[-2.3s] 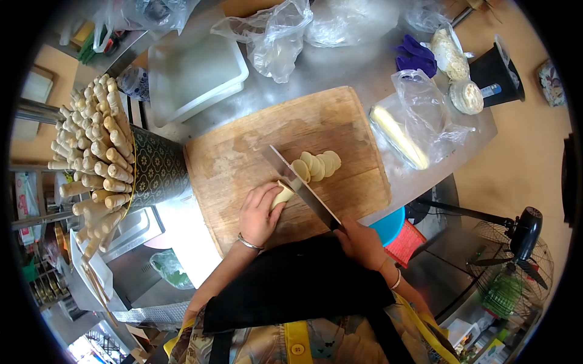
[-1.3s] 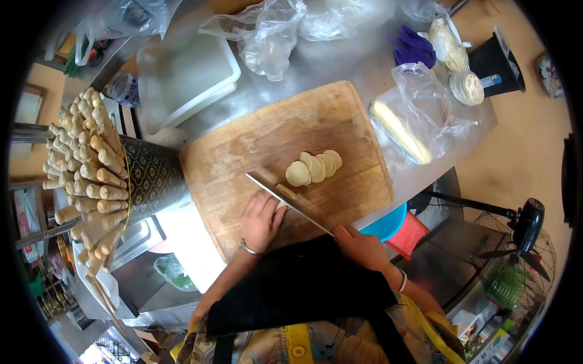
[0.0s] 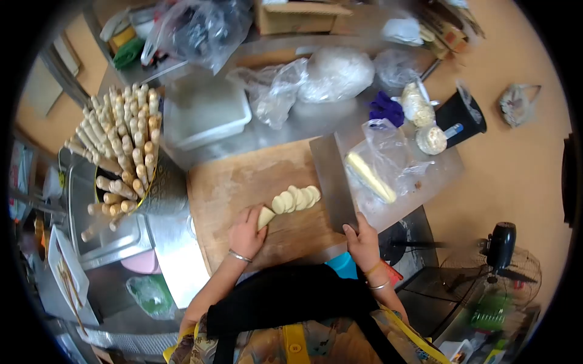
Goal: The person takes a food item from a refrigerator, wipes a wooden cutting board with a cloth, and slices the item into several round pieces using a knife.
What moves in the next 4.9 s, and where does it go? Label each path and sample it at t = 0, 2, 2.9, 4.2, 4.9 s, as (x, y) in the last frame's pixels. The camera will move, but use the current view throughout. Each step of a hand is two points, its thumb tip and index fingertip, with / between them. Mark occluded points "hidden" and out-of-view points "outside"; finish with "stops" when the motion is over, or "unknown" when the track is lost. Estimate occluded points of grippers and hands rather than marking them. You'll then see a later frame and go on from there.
cleaver with wooden handle: (333, 183) (321, 168) stops
pale yellow food log: (264, 217) hidden hidden hidden (259, 235)
red thermos bottle: hidden (489, 352) (499, 341) (489, 337) (455, 344)
red and steel thermos lid: hidden (497, 352) (504, 340) (494, 337) (472, 350)
left hand: (268, 227)/(265, 207) (360, 300)/(361, 284) (432, 297)/(438, 285) (429, 293)/(430, 284) (442, 347)/(457, 323)
right hand: (345, 226)/(350, 212) (365, 345)/(366, 339) (494, 337)/(494, 338) (491, 334)/(493, 340) (449, 348)/(473, 333)

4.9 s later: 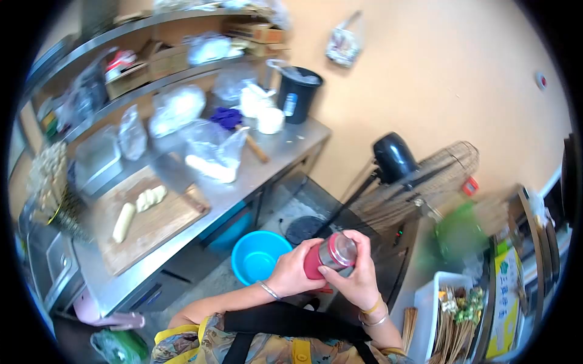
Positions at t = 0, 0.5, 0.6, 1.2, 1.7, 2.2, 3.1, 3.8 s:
red thermos bottle: (321, 260) (203, 254) (206, 240) (200, 201) (124, 147) (115, 93) (100, 89) (104, 129)
red and steel thermos lid: (340, 250) (207, 237) (216, 220) (247, 97) hidden hidden hidden hidden
left hand: (329, 280)/(320, 238) (221, 286)/(235, 232) (222, 277)/(235, 218) (182, 226)/(219, 189) (119, 154)/(147, 114) (104, 109)/(123, 85) (81, 98)/(95, 85) (103, 128)/(115, 99)
right hand: (320, 271)/(346, 235) (222, 266)/(196, 250) (232, 266)/(190, 238) (245, 163)/(254, 93) (243, 239)/(255, 222) (230, 249)/(240, 238) (220, 250)/(225, 234) (191, 249)/(203, 234)

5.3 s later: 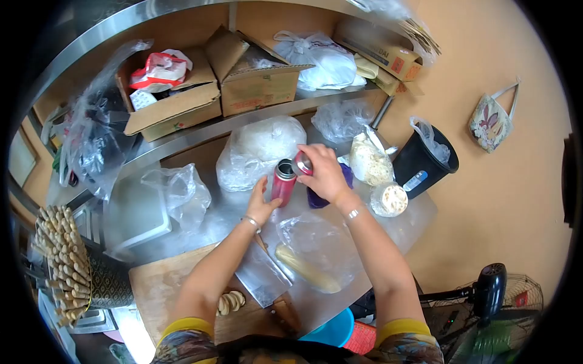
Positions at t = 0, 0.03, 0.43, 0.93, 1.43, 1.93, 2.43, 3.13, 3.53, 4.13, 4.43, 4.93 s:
cleaver with wooden handle: (262, 280) (262, 280) (262, 280) (262, 280) (257, 270) (271, 296) (214, 323) (195, 329) (197, 328) (200, 321) (204, 305) (196, 326)
pale yellow food log: hidden hidden (181, 323) (181, 322) (186, 316) (184, 324) (190, 327) (193, 321) (194, 322) (192, 324) stops
red and steel thermos lid: (303, 163) (298, 160) (287, 160) (285, 166) stops
left hand: (280, 202)/(265, 179) (276, 206)/(263, 185) (171, 321)/(166, 313) (190, 345)/(174, 334) (190, 328)/(177, 309) (186, 333)/(177, 316) (191, 336)/(187, 323) (192, 335)/(187, 327) stops
right hand: (304, 179)/(302, 147) (298, 174)/(295, 144) (284, 169)/(278, 148) (266, 208)/(271, 181) (277, 317)/(275, 299) outside (240, 361)/(238, 354) (235, 357)/(225, 347) (233, 355)/(228, 349) (230, 344)/(229, 337) (226, 337)/(227, 331) (234, 356)/(227, 349)

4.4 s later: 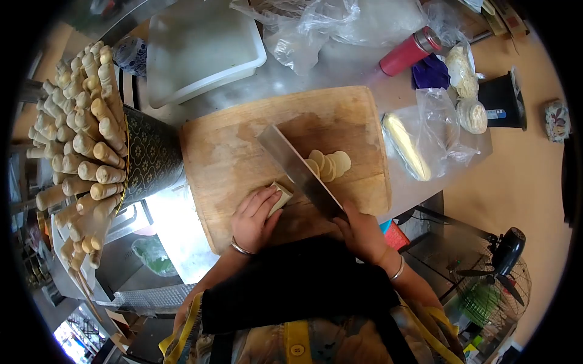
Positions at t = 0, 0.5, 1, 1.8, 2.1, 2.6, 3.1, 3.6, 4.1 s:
cleaver with wooden handle: (302, 173) (287, 204) (286, 202) (302, 190) (290, 207) (283, 204) (302, 178) (291, 204) (315, 202)
right hand: (339, 218)/(341, 209) (341, 245)/(335, 235) (337, 243)/(332, 234) (346, 234)/(344, 223) (344, 247)/(336, 236) (333, 241)/(328, 233) (336, 224)/(340, 213) (339, 246)/(340, 237) (347, 250)/(351, 238)

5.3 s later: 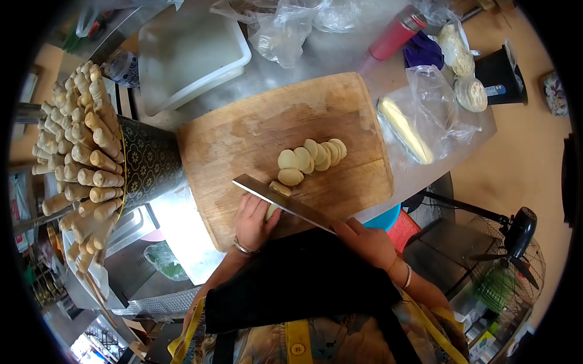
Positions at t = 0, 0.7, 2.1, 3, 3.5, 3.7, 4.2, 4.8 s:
cleaver with wooden handle: (283, 203) (278, 196) (291, 190) (278, 188) (296, 170) (286, 194) (279, 192) (295, 182)
pale yellow food log: (271, 209) (270, 205) (271, 194) stops
left hand: (277, 209)/(273, 197) (274, 205)/(271, 196) (275, 198)/(271, 185) (274, 195)/(267, 186) (274, 197)/(268, 186) stops
right hand: (346, 239)/(336, 226) (334, 231)/(329, 223) (346, 226)/(344, 219) (333, 220)/(330, 212) (344, 215)/(347, 207) (345, 229)/(341, 221) (336, 227)/(329, 217) (342, 221)/(343, 209)

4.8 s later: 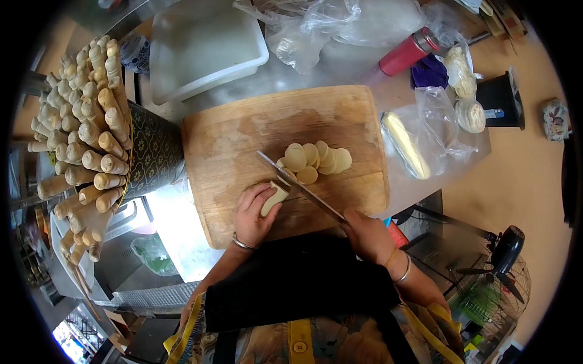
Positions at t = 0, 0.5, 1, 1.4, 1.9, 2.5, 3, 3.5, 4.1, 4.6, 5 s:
cleaver with wooden handle: (301, 187) (291, 200) (281, 193) (299, 183) (290, 198) (281, 202) (281, 192) (346, 176) (349, 184) (283, 211) (278, 215)
pale yellow food log: (274, 198) (274, 202) (270, 202) (269, 198) (271, 202) (267, 205) (270, 199) (272, 205) (262, 206) (264, 215) (263, 217)
left hand: (279, 204)/(274, 190) (279, 204)/(274, 193) (276, 202)/(270, 193) (275, 201)/(269, 190) (277, 204)/(271, 194) (274, 203)/(268, 197) (276, 201)/(270, 193) (268, 186)/(264, 176) (271, 211)/(260, 192) (269, 216)/(266, 206) (270, 214)/(265, 206)
right hand: (344, 227)/(345, 216) (341, 239)/(339, 232) (327, 229)/(324, 217) (339, 224)/(341, 214) (333, 240)/(336, 231) (332, 238)/(332, 234) (326, 230)/(326, 221) (371, 221)/(364, 201) (365, 241)/(366, 225) (319, 257)/(327, 249) (323, 258)/(322, 252)

